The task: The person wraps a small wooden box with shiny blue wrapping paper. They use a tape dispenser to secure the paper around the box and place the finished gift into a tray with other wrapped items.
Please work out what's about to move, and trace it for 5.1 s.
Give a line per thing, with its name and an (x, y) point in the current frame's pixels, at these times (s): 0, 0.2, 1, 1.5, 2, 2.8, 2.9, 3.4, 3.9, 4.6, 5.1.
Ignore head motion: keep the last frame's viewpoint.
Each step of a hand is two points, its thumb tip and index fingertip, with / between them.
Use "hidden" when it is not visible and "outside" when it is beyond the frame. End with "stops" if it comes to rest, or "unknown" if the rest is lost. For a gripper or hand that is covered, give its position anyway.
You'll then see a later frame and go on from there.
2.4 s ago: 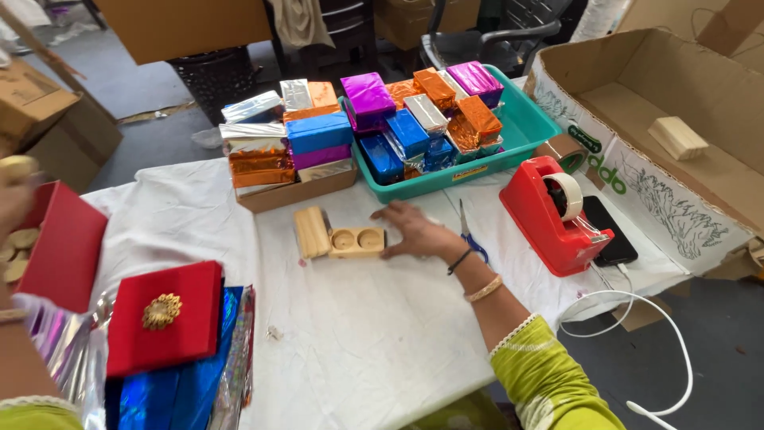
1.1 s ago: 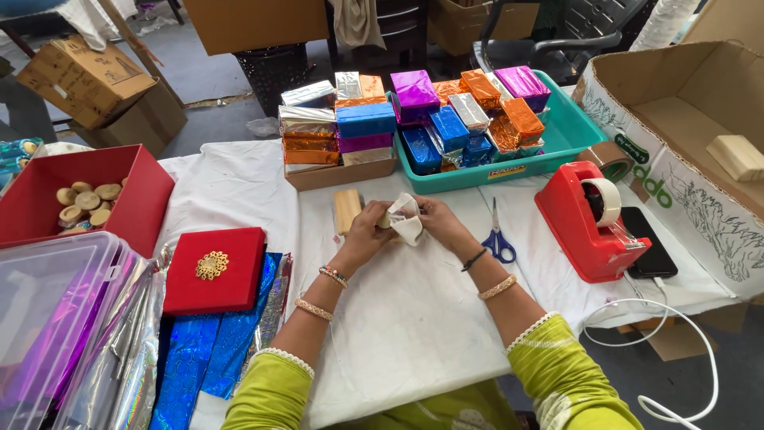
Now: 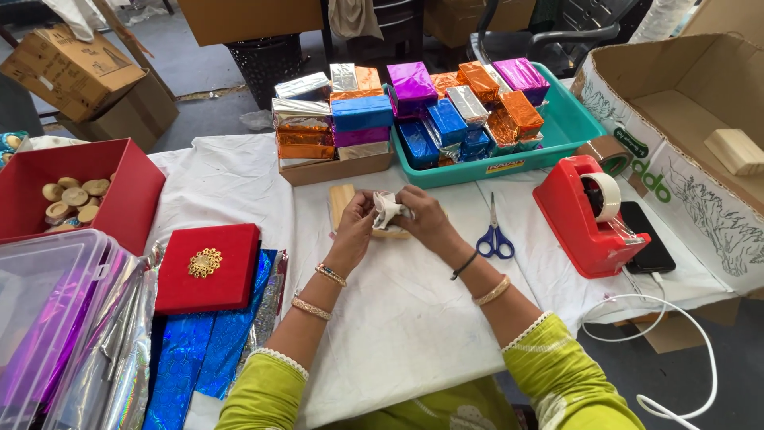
small wooden box with swivel lid: (358, 215) (358, 215) (364, 214) (366, 216) (373, 221) (360, 216) (360, 218) (368, 221) (381, 222) (388, 227) (389, 219)
small white cloth: (387, 209) (418, 182) (464, 184) (464, 206) stops
small round wooden cap: (380, 200) (379, 197) (400, 218) (401, 220) (399, 221) (399, 221) (399, 221) (399, 221) (399, 221) hidden hidden
small round wooden cap: hidden (439, 214) (439, 214) (439, 214) (430, 204) (373, 218) (373, 218) (376, 219) hidden hidden hidden
left hand: (378, 203)/(382, 194) (385, 204)/(381, 188) (404, 226)/(396, 209) (399, 228)/(394, 226) (356, 212)/(351, 198) (352, 207)/(341, 192) (352, 207)/(341, 192) (353, 207)/(347, 188) (384, 237)/(376, 195) (382, 239)/(372, 211) (381, 230)/(372, 197)
right hand: (391, 220)/(394, 203) (418, 196)/(426, 180) (445, 212)/(446, 203) (437, 225)/(436, 205) (426, 219)/(430, 198) (379, 229)/(381, 218) (379, 231)/(381, 222) (398, 241)/(399, 203) (397, 241)/(396, 198) (398, 243)/(396, 210) (396, 232)/(398, 199)

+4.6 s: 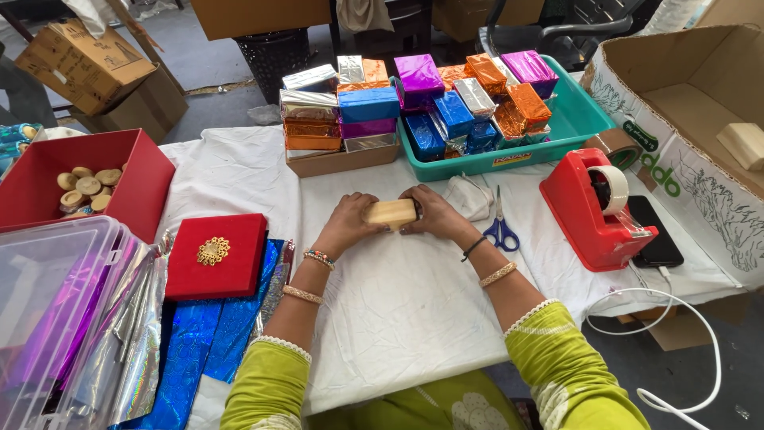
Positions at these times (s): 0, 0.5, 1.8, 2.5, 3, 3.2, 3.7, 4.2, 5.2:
small wooden box with swivel lid: (392, 213) (392, 204) (390, 205) (391, 211) (388, 202) (388, 202) (380, 200) stops
shiny blue and silver wrapping sheet: (236, 324) (236, 324) (236, 324) (236, 324) (236, 324) (236, 324) (236, 324) (236, 324) (219, 329)
small white cloth: (470, 196) (470, 196) (476, 191) (398, 197) (451, 191) (441, 190) (459, 192) stops
left hand: (386, 231)/(376, 203) (385, 222)/(377, 188) (381, 222)/(374, 191) (393, 229)/(377, 179) (381, 220)/(365, 175) (379, 219)/(366, 176) (381, 239)/(376, 203) (249, 341)/(227, 316) (211, 351)/(200, 346)
right hand: (402, 234)/(401, 201) (400, 224)/(402, 190) (456, 212)/(456, 196) (401, 202)/(393, 189) (453, 191)/(455, 183) (430, 190)/(437, 185) (397, 216)/(391, 184) stops

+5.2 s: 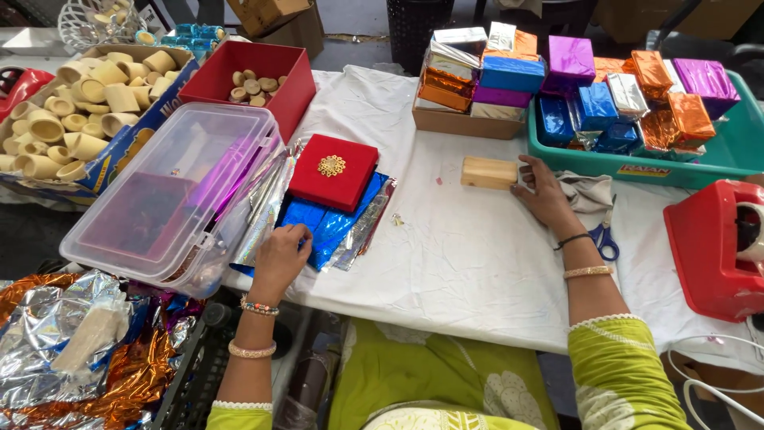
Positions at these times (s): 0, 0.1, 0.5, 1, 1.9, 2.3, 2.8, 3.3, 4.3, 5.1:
small wooden box with swivel lid: (489, 173) (494, 172) (494, 172) (494, 172) (494, 172) (494, 172) (494, 172) (494, 172) (494, 172) (510, 167)
shiny blue and silver wrapping sheet: (331, 229) (331, 229) (333, 226) (330, 224) (333, 225) (366, 191) (455, 163) (490, 171) (509, 184) (461, 229)
left hand: (315, 247)/(308, 239) (321, 257)/(312, 241) (308, 238)/(303, 237) (318, 244)/(315, 233) (335, 259)/(323, 220) (334, 257)/(322, 222) (381, 213)/(370, 179) (476, 137)/(482, 128) (490, 224)/(504, 212) (454, 198)/(456, 171)
right hand: (508, 188)/(518, 158) (512, 181)/(519, 155) (424, 191)/(418, 180) (340, 236)/(328, 215) (359, 226)/(360, 221) (410, 173)/(411, 170) (505, 136)/(509, 134) (525, 139)/(526, 134) (523, 158)/(523, 149) (509, 191)/(519, 160)

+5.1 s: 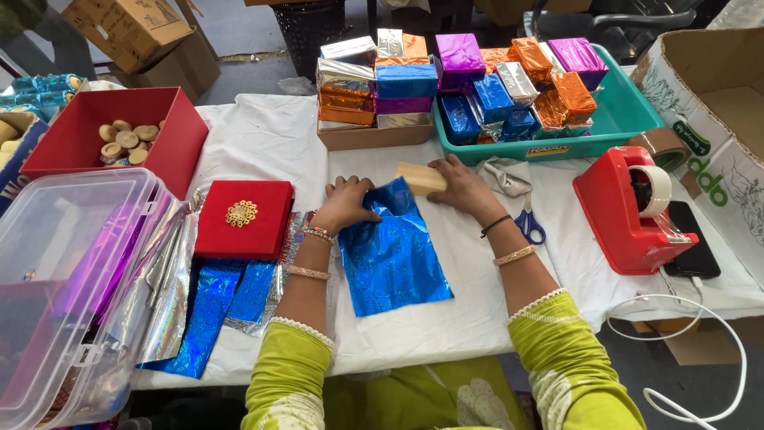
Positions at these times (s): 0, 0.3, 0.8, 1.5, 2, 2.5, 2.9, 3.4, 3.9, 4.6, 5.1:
small wooden box with swivel lid: (421, 178) (422, 173) (407, 173) (431, 178) (424, 146) (402, 185) (398, 196) (402, 196) (395, 198) (391, 198) (396, 206)
shiny blue and silver wrapping sheet: (392, 248) (396, 225) (402, 209) (398, 234) (398, 222) (399, 215) (400, 218) (400, 222) (392, 215) (398, 205) (401, 221)
left hand: (377, 219)/(373, 191) (375, 183)/(369, 174) (385, 205)/(389, 207) (394, 242)/(398, 212) (409, 218)/(387, 204) (370, 194)/(372, 184) (360, 197)/(359, 171) (383, 202)/(382, 193) (415, 250)/(416, 242) (417, 219)/(415, 215) (409, 266)/(406, 253)
right hand: (427, 201)/(428, 168) (416, 180)/(423, 151) (416, 189)/(410, 184) (434, 197)/(435, 163) (433, 179)/(431, 137) (414, 206)/(405, 172) (413, 217)/(399, 179) (411, 206)/(404, 175) (410, 213)/(402, 178) (420, 199)/(416, 192) (420, 214)/(412, 203)

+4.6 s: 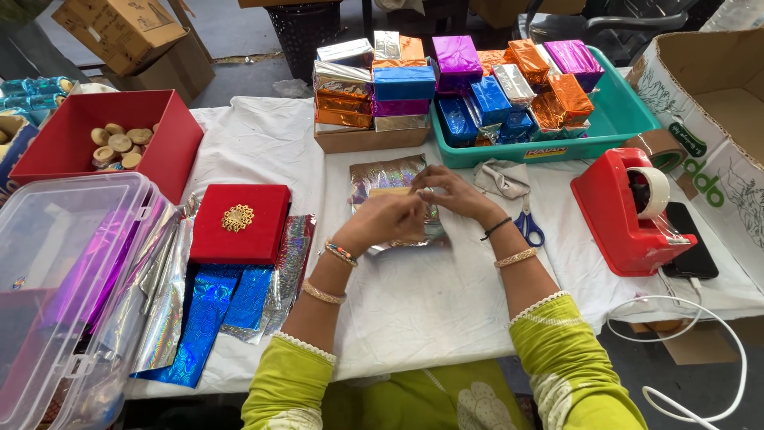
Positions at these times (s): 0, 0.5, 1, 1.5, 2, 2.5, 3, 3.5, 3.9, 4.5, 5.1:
shiny blue and silver wrapping sheet: (396, 203) (400, 219) (401, 199) (398, 195) (399, 192) (396, 192) (391, 192) (399, 191) (396, 192) stops
left hand: (416, 217)/(414, 213) (408, 264)/(405, 251) (393, 209)/(403, 202) (384, 191)/(376, 171) (377, 185)/(375, 169) (376, 181)/(371, 170) (353, 170)/(350, 166) (392, 192)/(385, 182) (373, 183)/(374, 175) (382, 190)/(376, 176) (369, 190)/(366, 182)
right hand: (419, 197)/(415, 190) (419, 212)/(411, 201) (419, 202)/(410, 193) (415, 188)/(419, 183) (414, 181)/(420, 180) (414, 182)/(420, 178) (414, 179)/(420, 173) stops

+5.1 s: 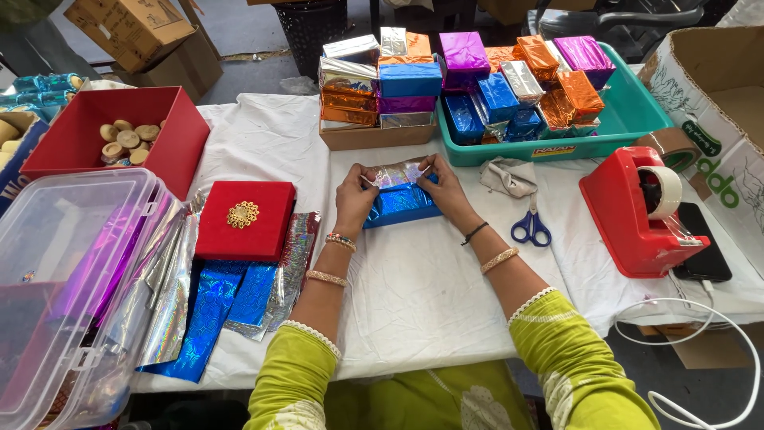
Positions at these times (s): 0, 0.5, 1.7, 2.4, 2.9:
left hand: (373, 187)/(371, 179) (375, 186)/(372, 176) (389, 189)/(389, 181) (406, 221)/(406, 191) (405, 221)/(406, 192)
right hand: (415, 180)/(420, 169) (416, 179)/(424, 169) (421, 183)/(418, 182) (436, 170)/(433, 162) (431, 177)/(431, 161)

